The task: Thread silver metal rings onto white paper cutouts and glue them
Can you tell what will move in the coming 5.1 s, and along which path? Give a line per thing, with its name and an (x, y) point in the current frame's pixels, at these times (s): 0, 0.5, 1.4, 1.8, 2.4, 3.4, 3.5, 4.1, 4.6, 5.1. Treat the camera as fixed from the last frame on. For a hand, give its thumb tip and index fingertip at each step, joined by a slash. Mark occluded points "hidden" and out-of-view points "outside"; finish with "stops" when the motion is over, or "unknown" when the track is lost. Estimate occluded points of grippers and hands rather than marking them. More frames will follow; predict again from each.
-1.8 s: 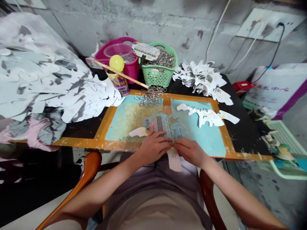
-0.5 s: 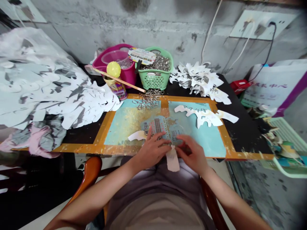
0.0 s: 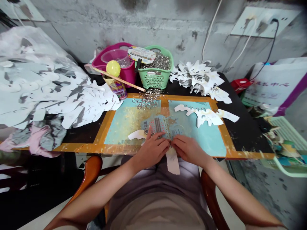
left hand: (168, 148)/(169, 147) (166, 149)/(173, 149) (164, 147)/(172, 146) (170, 144)/(170, 145) (169, 144)/(169, 144) (165, 145)/(172, 145) (167, 147)/(172, 147) (162, 147)/(172, 142) (168, 148)/(177, 145) (162, 146)/(171, 144)
right hand: (174, 147)/(172, 148) (180, 152)/(174, 151) (176, 154)/(171, 141) (177, 156)/(174, 141) (175, 159)/(169, 152) (174, 158)/(169, 150) (173, 159)/(169, 150) (174, 158)/(168, 151) (174, 159)/(167, 152) (175, 158)/(172, 150)

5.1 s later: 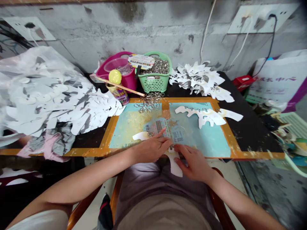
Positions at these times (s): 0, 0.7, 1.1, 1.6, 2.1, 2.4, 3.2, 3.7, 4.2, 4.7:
white paper cutout: (170, 154) (170, 155) (171, 156) (171, 153) (169, 160) (171, 168) (163, 156) (164, 155) (169, 157) (166, 154)
left hand: (164, 149)/(173, 146) (169, 152)/(169, 152) (166, 152)/(168, 152) (165, 158)/(169, 154) (173, 156)/(169, 153) (177, 166)/(171, 167) (162, 160)/(163, 163) (174, 162)/(172, 159) (177, 167)/(172, 167) (170, 153)/(165, 166)
right hand: (177, 160)/(173, 152) (175, 152)/(173, 152) (176, 156)/(172, 153) (180, 146)/(179, 144) (173, 152)/(175, 154) (180, 161)/(183, 163) (173, 155)/(173, 158) (175, 158)/(173, 156) (173, 155)/(179, 158) (176, 157)/(177, 161)

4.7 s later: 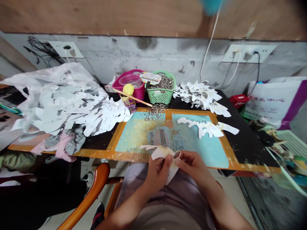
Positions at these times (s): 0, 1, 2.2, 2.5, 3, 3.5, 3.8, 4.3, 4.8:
white paper cutout: (169, 157) (169, 162) (169, 158) (169, 156) (170, 156) (178, 156) (180, 158) stops
right hand: (178, 160)/(179, 165) (175, 155)/(178, 163) (175, 153)/(174, 152) (173, 152)/(171, 151) (183, 152)/(181, 155) (184, 153)/(182, 153) (186, 157)/(184, 157) (187, 157)/(184, 157) (192, 160)/(186, 156)

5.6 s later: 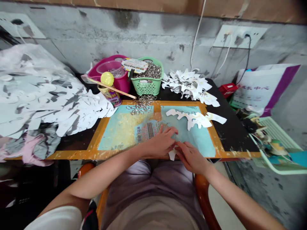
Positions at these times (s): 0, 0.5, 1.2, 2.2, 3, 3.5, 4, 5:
left hand: (173, 146)/(172, 146) (170, 152)/(174, 146) (171, 148)/(171, 149) (172, 151)/(180, 146) (165, 150)/(172, 148) (166, 149)/(172, 147) (170, 151)/(170, 151) (166, 161)/(170, 156)
right hand: (179, 154)/(174, 144) (180, 159)/(171, 154) (180, 159)/(171, 154) (180, 158)/(171, 152) (176, 154)/(170, 148) (180, 154)/(174, 146) (176, 156)/(174, 151) (175, 148)/(172, 145)

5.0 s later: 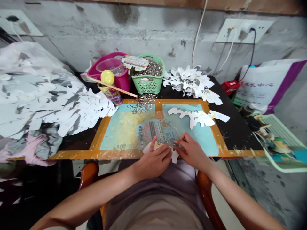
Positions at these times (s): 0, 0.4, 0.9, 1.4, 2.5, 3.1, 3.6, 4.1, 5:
white paper cutout: (172, 151) (167, 148) (167, 152) (165, 158) (160, 158) (160, 159) (155, 156) (150, 154) (158, 157)
silver metal ring: (176, 146) (175, 148) (173, 142) hidden (163, 151) (162, 150) (158, 148) (158, 148) (160, 149)
left hand: (168, 161)/(172, 155) (165, 162)/(172, 155) (166, 161)/(160, 157) (166, 160)/(157, 171) (157, 153)/(151, 168) (157, 157)/(153, 171) (158, 153)/(157, 162) (158, 152)/(159, 153) (156, 152)/(156, 160)
right hand: (177, 147)/(174, 144) (173, 151)/(171, 148) (170, 147)/(174, 140) (172, 155)/(169, 149) (170, 151)/(170, 152) (166, 149)/(164, 151) (163, 152)/(162, 155) (161, 151)/(161, 155) (162, 153)/(166, 159)

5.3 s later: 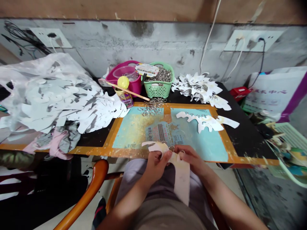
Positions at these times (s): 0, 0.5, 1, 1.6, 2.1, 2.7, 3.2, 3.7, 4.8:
white paper cutout: (173, 157) (168, 165) (171, 162) (174, 164) (168, 153) (180, 149) (182, 150) stops
right hand: (178, 153)/(176, 161) (177, 164)/(181, 172) (176, 159)/(176, 165) (172, 158)/(178, 161) (179, 152)/(175, 140) (191, 145)/(186, 137) (191, 152)/(188, 141) (190, 151)/(187, 141) (186, 149)/(185, 150)

